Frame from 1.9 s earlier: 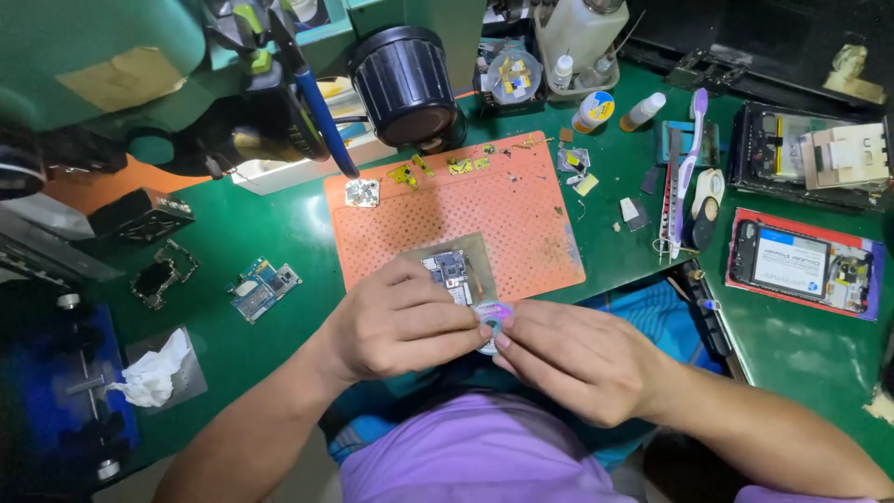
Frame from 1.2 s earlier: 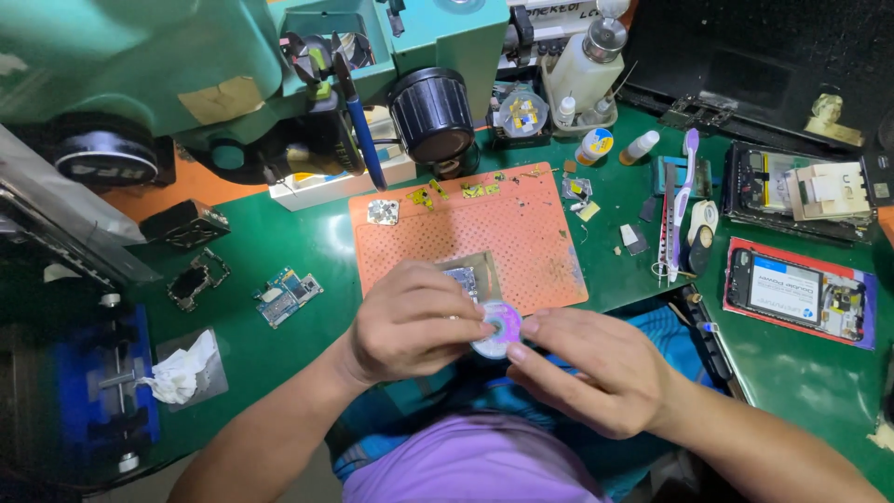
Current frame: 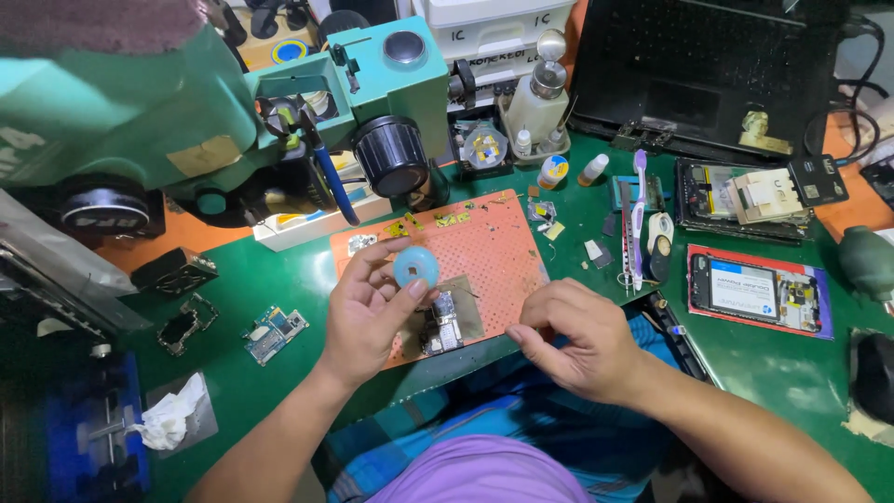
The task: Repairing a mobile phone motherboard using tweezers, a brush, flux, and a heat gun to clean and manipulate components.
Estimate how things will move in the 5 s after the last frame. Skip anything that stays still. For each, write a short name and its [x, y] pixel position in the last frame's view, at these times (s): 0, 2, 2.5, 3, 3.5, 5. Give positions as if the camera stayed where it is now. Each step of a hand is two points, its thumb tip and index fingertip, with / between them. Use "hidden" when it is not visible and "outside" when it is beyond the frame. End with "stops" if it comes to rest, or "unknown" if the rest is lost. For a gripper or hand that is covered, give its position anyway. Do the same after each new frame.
desoldering wick spool: [415, 268] [434, 261] [458, 333] [453, 336] [455, 327] [459, 323]
soldering iron with green collar: hidden hidden [524, 299] [487, 307] [523, 312] [511, 317]
left hand: [420, 285]/[407, 242] [421, 287]/[426, 273] [450, 338]/[447, 346] [450, 339]/[443, 348] [445, 328]/[450, 341] [447, 321]/[450, 339]
right hand: [510, 322]/[522, 339] [793, 84]/[782, 73] [505, 308]/[492, 279] [482, 315]/[463, 300] [506, 324]/[491, 294] [490, 316]/[476, 308]

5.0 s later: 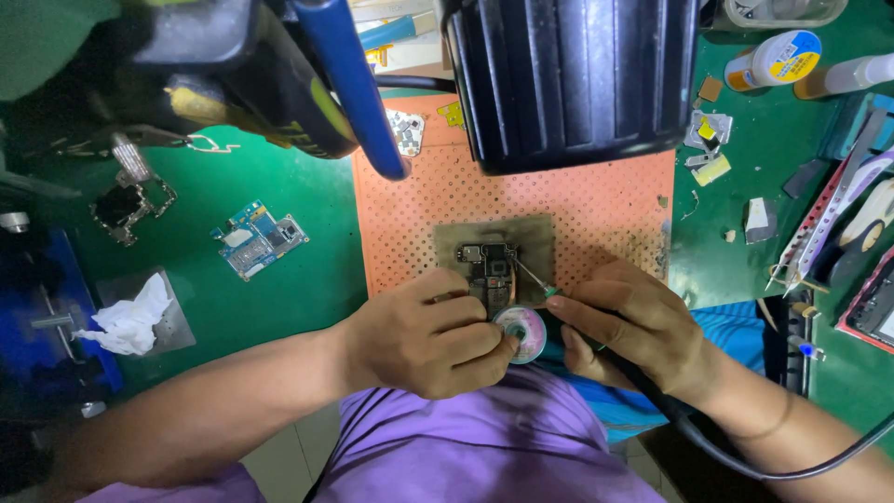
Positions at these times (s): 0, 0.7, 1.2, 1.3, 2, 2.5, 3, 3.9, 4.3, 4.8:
desoldering wick spool: [518, 334] [519, 339] [524, 339] [525, 340] [534, 343] [534, 343] [532, 339] stops
left hand: [503, 335]/[498, 347] [505, 345]/[503, 349] [515, 343]/[508, 351] [515, 346]/[514, 353] [518, 347]/[521, 353] [508, 348]/[519, 354] [505, 344]/[515, 354] [506, 345]/[515, 352] [511, 348]/[515, 351] [513, 352]/[515, 353]

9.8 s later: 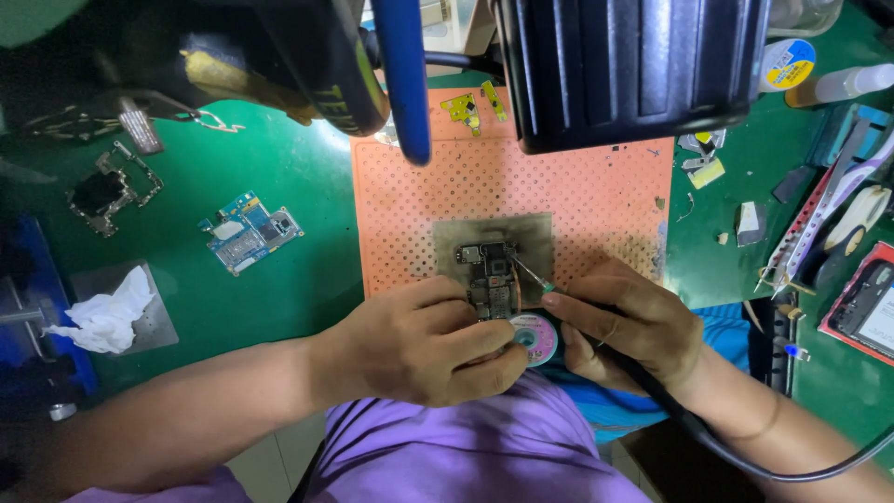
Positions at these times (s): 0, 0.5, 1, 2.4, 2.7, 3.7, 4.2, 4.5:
desoldering wick spool: [529, 340] [530, 338] [530, 339] [543, 367] [622, 321] [638, 304] [615, 286] [583, 314]
soldering iron with green collar: [596, 341] [595, 341] [594, 342] [608, 382] [710, 365] [721, 347] [692, 320] [662, 338]
black phone motherboard: [490, 277] [490, 277] [490, 277] [490, 277] [487, 285] [507, 283] [507, 260] [506, 245]
left hand: [502, 337]/[510, 356] [503, 337]/[515, 357] [508, 340]/[514, 356] [522, 389]/[528, 382] [531, 348]/[475, 305] [453, 280]/[525, 256] [479, 302]/[501, 234] [501, 337]/[513, 318]
right hand: [564, 323]/[545, 303] [562, 325]/[542, 303] [562, 322]/[541, 302] [599, 413]/[567, 372] [681, 379]/[663, 324] [694, 351]/[685, 297] [674, 332]/[664, 283] [640, 365]/[629, 315]

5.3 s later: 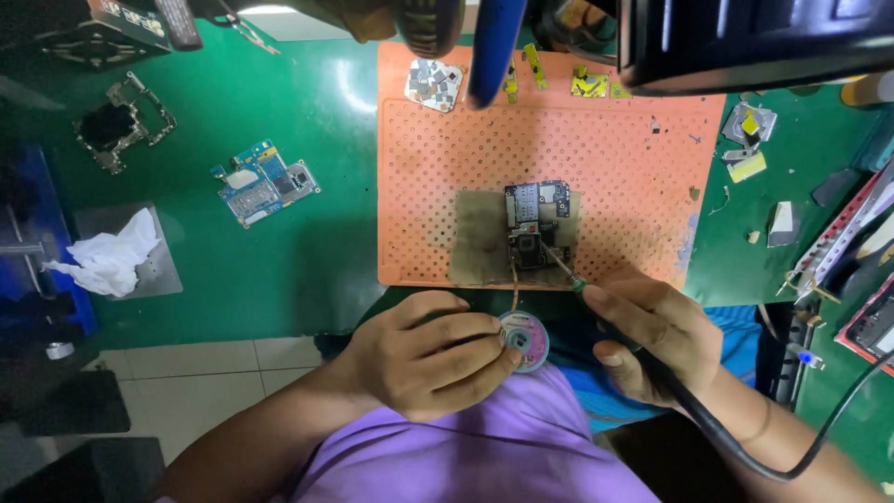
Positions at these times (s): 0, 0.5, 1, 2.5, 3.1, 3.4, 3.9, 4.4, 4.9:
soldering iron with green collar: [626, 338] [603, 349] [600, 349] stops
right hand: [607, 354]/[597, 294] [569, 341]/[563, 308] [565, 336]/[557, 305] [563, 334]/[551, 310] stops

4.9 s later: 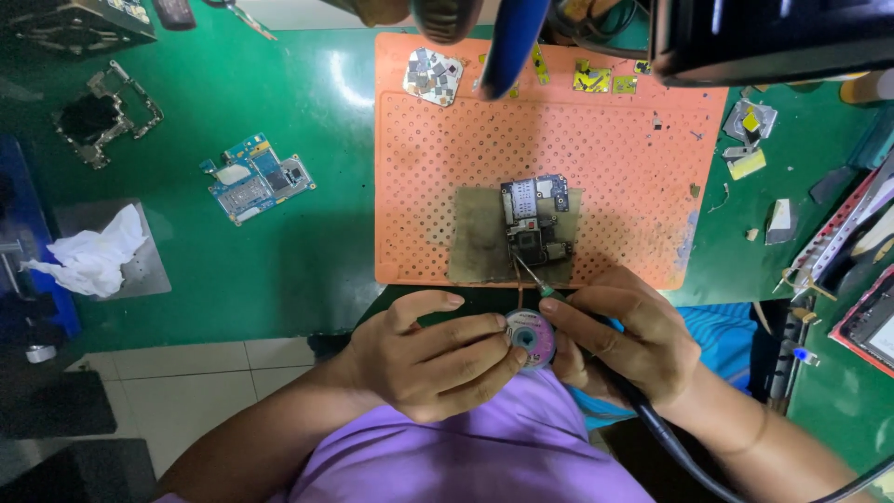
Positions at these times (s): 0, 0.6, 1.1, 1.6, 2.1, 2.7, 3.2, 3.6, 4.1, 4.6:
desoldering wick spool: [527, 338] [477, 355] [455, 348] [516, 363] [540, 336] [542, 333] [543, 333] [545, 334] [552, 322] [547, 322]
soldering iron with green collar: [595, 351] [617, 293] [566, 270] [679, 326] [642, 345] [630, 340] [626, 340] [627, 338] stops
black phone motherboard: [536, 221] [536, 221] [512, 227] stops
left hand: [510, 361]/[522, 356] [461, 367]/[469, 378] [439, 353]/[447, 371] [499, 378]/[507, 385] [534, 350]/[535, 356] [533, 347]/[533, 351] [535, 346]/[536, 350] [537, 348]/[537, 353] [542, 342]/[542, 345] [501, 253]/[495, 217]
right hand: [560, 338]/[546, 310] [554, 288]/[585, 254] [518, 268]/[537, 235] [637, 323]/[647, 277] [604, 337]/[608, 306] [592, 326]/[587, 303] [589, 322]/[581, 305] [590, 320]/[583, 299] [600, 317]/[590, 297] [597, 316]/[589, 297]

